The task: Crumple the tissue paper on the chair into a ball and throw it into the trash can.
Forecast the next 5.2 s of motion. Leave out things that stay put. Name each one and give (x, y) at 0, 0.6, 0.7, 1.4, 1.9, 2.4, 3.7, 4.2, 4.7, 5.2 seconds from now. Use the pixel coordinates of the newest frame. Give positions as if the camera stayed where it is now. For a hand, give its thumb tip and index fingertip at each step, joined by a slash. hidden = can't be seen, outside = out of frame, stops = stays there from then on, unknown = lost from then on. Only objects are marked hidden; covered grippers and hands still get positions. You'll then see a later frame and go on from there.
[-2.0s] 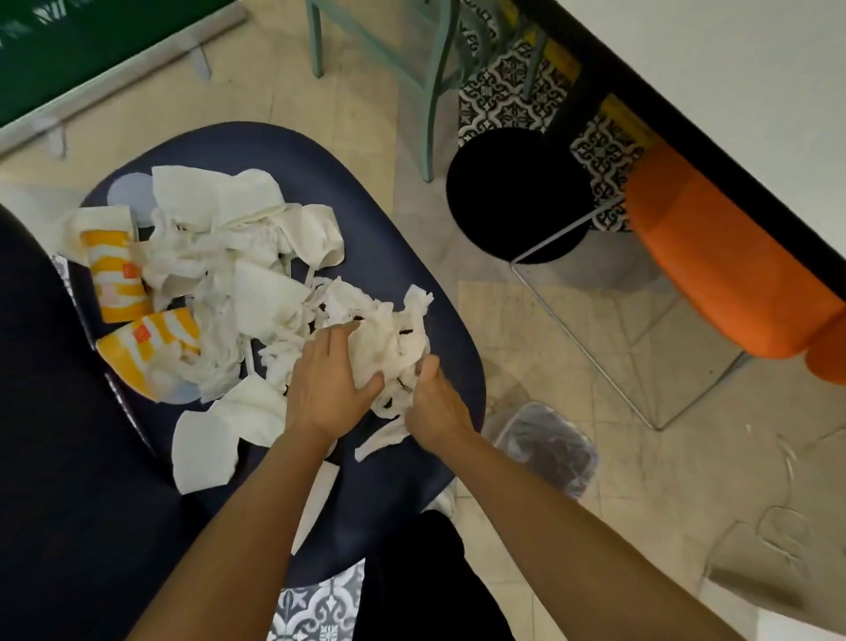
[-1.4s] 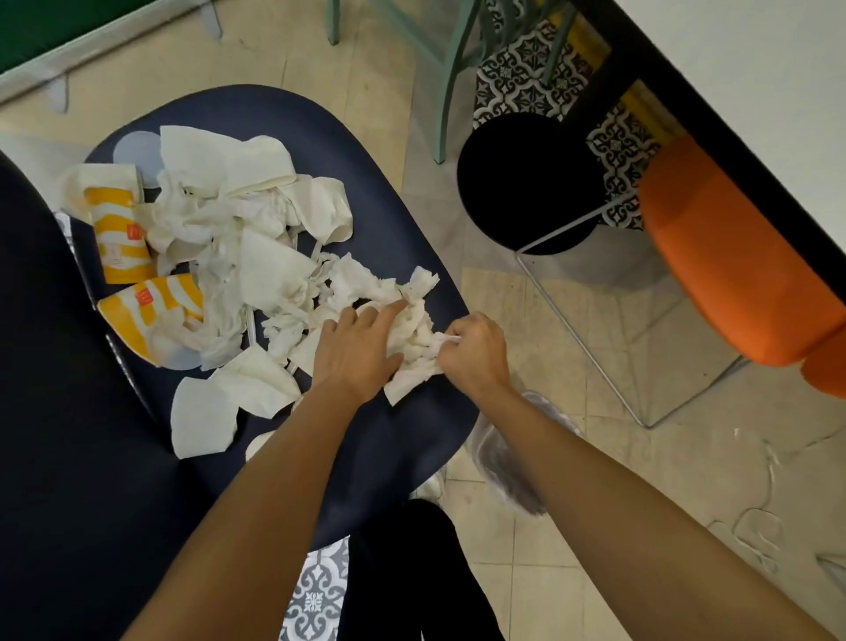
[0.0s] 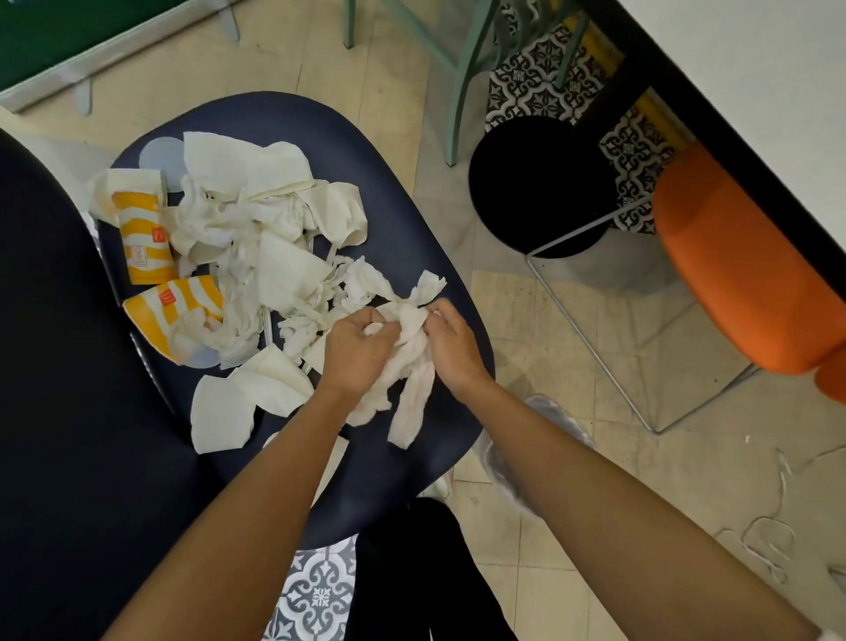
crumpled white tissue wad: (402, 346) (410, 350) (409, 341) (393, 336) (435, 288) (444, 295) (545, 381) (561, 442) (530, 446) (511, 445)
left hand: (393, 324)/(383, 340) (397, 327)/(382, 307) (390, 325)/(374, 306) (389, 348)/(400, 331) (373, 294)/(368, 261) (383, 295)/(386, 285) (548, 407)/(544, 398) (529, 455)/(533, 451) (529, 453)/(520, 446) (528, 466)/(527, 447)
right hand: (424, 315)/(417, 327) (387, 318)/(387, 304) (396, 309)/(396, 293) (376, 328)/(380, 314) (422, 298)/(426, 277) (436, 304)/(441, 282) (537, 419)/(548, 374) (569, 463)/(574, 435) (528, 456)/(541, 435) (532, 471)/(539, 448)

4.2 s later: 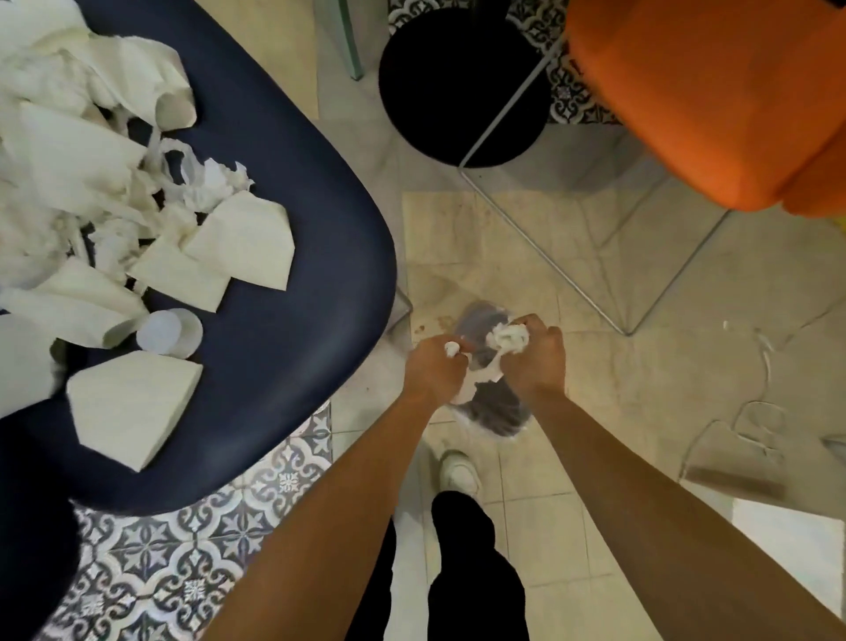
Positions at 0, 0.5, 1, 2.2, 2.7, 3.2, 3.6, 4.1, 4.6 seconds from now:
crumpled white tissue wad: (505, 340) (486, 365) (465, 369) stops
small white plastic cap: (169, 333) (169, 333) (169, 333) hidden (174, 325) (193, 326) (180, 317) (143, 303) (209, 321)
flattened white paper cup: (246, 241) (246, 241) (246, 241) (246, 241) (246, 241) (238, 257) (234, 263) (213, 241) (284, 264)
left hand: (459, 353)/(466, 350) (478, 366)/(471, 363) (474, 377)/(471, 357) (199, 336)/(184, 301) (169, 331)/(146, 295) (194, 340)/(163, 297) (185, 329)/(148, 298) (157, 297)/(107, 280) (226, 310)/(175, 293)
right hand: (511, 355)/(514, 324) (480, 372)/(493, 348) (482, 384)/(488, 358) (274, 303)/(270, 254) (242, 258)/(202, 193) (263, 264)/(212, 200) (245, 258)/(217, 211) (212, 225)/(208, 191) (281, 242)/(296, 219)

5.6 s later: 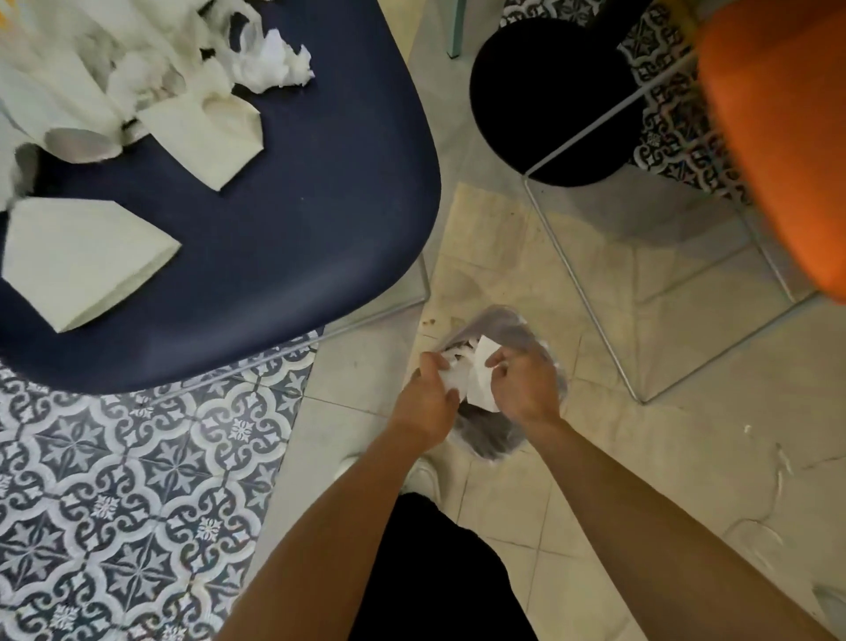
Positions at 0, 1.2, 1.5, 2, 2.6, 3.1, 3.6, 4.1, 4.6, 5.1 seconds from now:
flattened cream paper cup: (82, 258) (82, 258) (82, 258) (82, 258) (82, 258) (161, 263) (151, 251) (139, 213) (168, 237) (273, 286)
squarish flattened white paper cup: (206, 135) (206, 135) (206, 135) (206, 135) (206, 135) (186, 138) (214, 185) (220, 175) (268, 179) (379, 233)
left hand: (454, 385)/(443, 362) (448, 381)/(447, 354) (397, 358)/(386, 332) (176, 261)/(162, 236) (139, 227)/(69, 176) (117, 185)/(74, 187) (120, 177)/(61, 168) (101, 170)/(92, 154) (84, 170)/(81, 167) (224, 268)/(196, 247)
right hand: (503, 363)/(489, 363) (471, 364)/(472, 354) (433, 330)/(429, 312) (246, 256)/(251, 237) (172, 157)/(187, 126) (188, 144)/(170, 85) (177, 201)/(215, 109) (186, 169)/(209, 100) (243, 175)/(272, 112) (368, 235)/(395, 187)

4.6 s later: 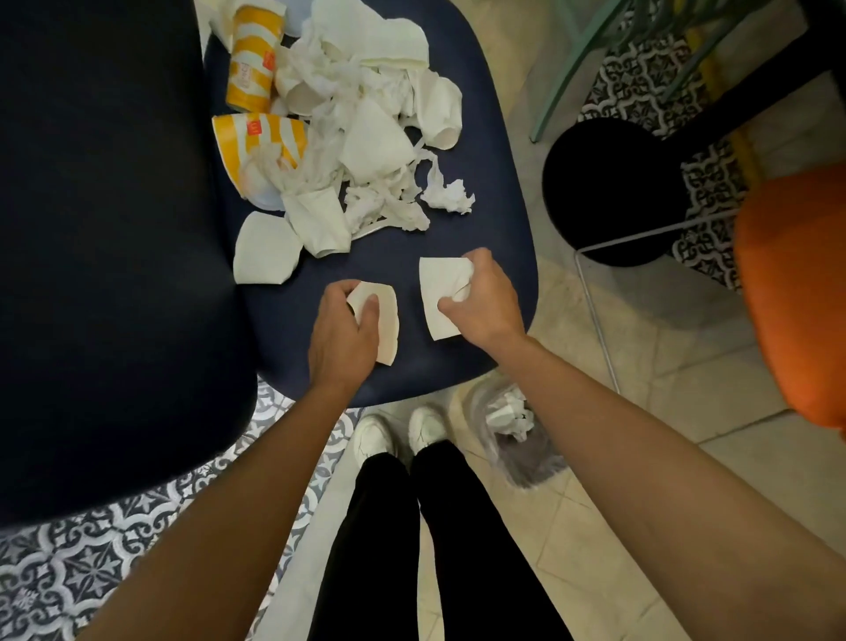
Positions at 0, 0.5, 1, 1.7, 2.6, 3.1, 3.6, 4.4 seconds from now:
flattened cream paper cup: (377, 319) (438, 363) (500, 430) (506, 411) (513, 419) stops
squarish flattened white paper cup: (444, 293) (509, 341) (543, 415) (524, 428) hidden hidden hidden hidden
left hand: (370, 294)/(358, 285) (435, 361)/(417, 343) (507, 435)/(495, 407) (513, 427)/(510, 416) (539, 434)/(532, 416) (495, 388)/(485, 370) (387, 283)/(365, 260) (314, 241)/(253, 209)
right hand: (442, 300)/(463, 262) (513, 352)/(531, 324) (543, 421)/(553, 399) (529, 430)/(526, 417) (545, 422)/(544, 407) (530, 377)/(524, 359) (443, 296)/(439, 276) (316, 225)/(330, 189)

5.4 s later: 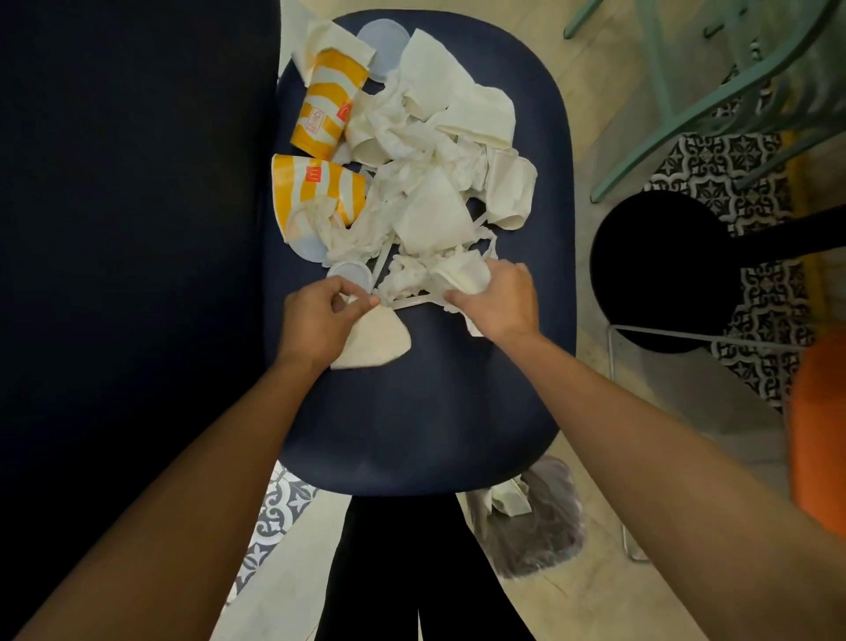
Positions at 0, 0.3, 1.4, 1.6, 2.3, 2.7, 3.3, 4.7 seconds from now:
rounded flattened white paper cup: (374, 337) (388, 341) (381, 330) (379, 328) (358, 318) (368, 310) (423, 373) (462, 410)
crushed white paper cup: (465, 278) (472, 293) hidden hidden (445, 352) (476, 350) (519, 435) (545, 489)
small crumpled white tissue scraps: (410, 276) (410, 276) (410, 276) (410, 276) (402, 302) (444, 289) (503, 372) (552, 429)
left hand: (376, 295)/(361, 298) (410, 323)/(394, 299) (388, 357)/(382, 295) (386, 358)/(381, 299) (370, 341)/(364, 284) (388, 335)/(372, 280) (441, 390)/(417, 339) (473, 425)/(454, 375)
right hand: (443, 288)/(474, 279) (462, 313)/(481, 279) (429, 326)/(381, 248) (418, 318)/(360, 263) (420, 312)/(401, 284) (450, 310)/(451, 281) (496, 395)/(513, 371) (527, 449)/(558, 428)

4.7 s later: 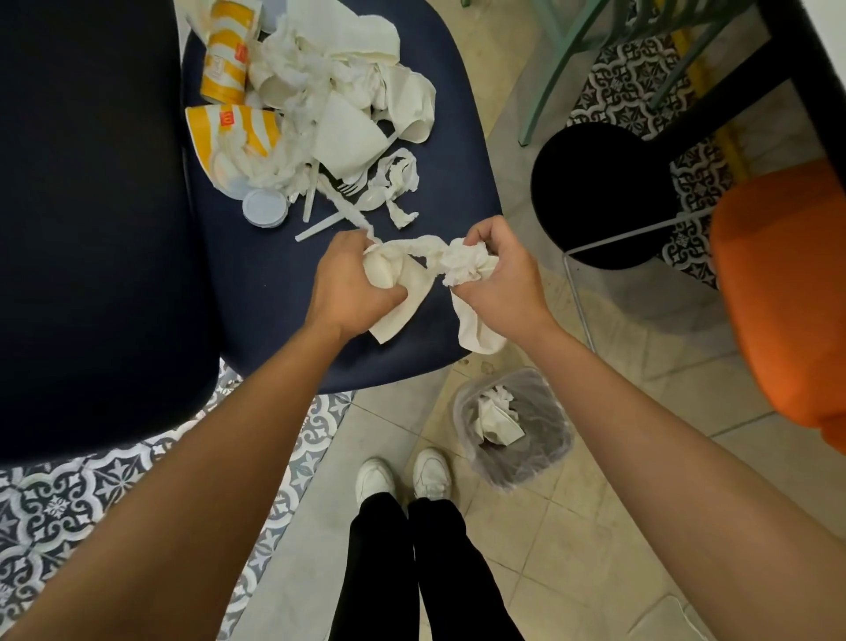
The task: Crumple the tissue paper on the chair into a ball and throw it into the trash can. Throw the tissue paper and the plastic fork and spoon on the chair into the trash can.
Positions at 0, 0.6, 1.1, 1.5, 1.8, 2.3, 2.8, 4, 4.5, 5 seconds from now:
rounded flattened white paper cup: (398, 286) (459, 259) (491, 246) (519, 297) (534, 342) (533, 406) (504, 419) hidden (502, 427) (502, 427)
crushed white paper cup: (478, 326) (481, 341) (469, 353) (518, 383) (545, 420) (546, 453) (520, 455) (521, 452) hidden hidden
small crumpled white tissue scraps: (467, 262) (504, 272) (424, 334) (482, 362) (574, 347) (563, 404) (530, 418) (518, 420) hidden hidden
left hand: (402, 283)/(378, 246) (454, 260)/(435, 208) (483, 241)/(464, 191) (518, 293)/(495, 258) (527, 332)/(510, 312) (536, 396)/(516, 385) (502, 408)/(483, 398) (517, 429)/(513, 407) (441, 347)/(435, 326) (368, 246)/(355, 230)
right hand: (447, 281)/(465, 250) (446, 278)/(476, 239) (437, 284)/(451, 252) (527, 282)/(515, 293) (546, 325)/(538, 334) (540, 400)/(544, 386) (521, 418)/(522, 406) (525, 419)/(520, 403) (479, 330)/(472, 308) (417, 245)/(414, 225)

